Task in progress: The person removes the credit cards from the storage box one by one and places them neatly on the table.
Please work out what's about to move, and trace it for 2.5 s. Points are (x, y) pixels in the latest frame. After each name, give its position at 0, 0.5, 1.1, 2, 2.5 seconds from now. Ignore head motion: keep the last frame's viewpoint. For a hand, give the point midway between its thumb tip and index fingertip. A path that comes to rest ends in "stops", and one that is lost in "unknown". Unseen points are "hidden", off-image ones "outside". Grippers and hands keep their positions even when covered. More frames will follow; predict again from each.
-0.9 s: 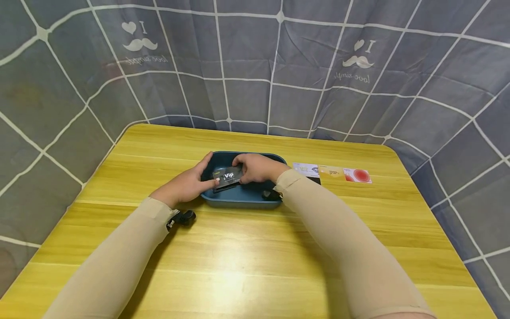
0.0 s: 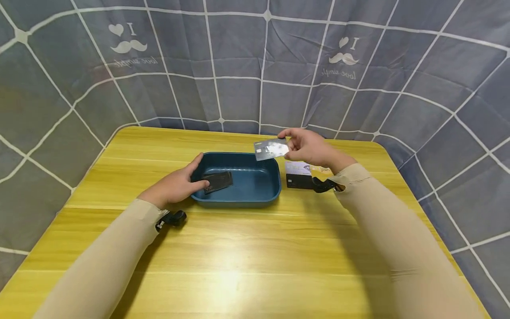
dark VIP card: (272, 149) (325, 167) (329, 188) stops
right hand: (279, 148) (332, 170) (336, 187) stops

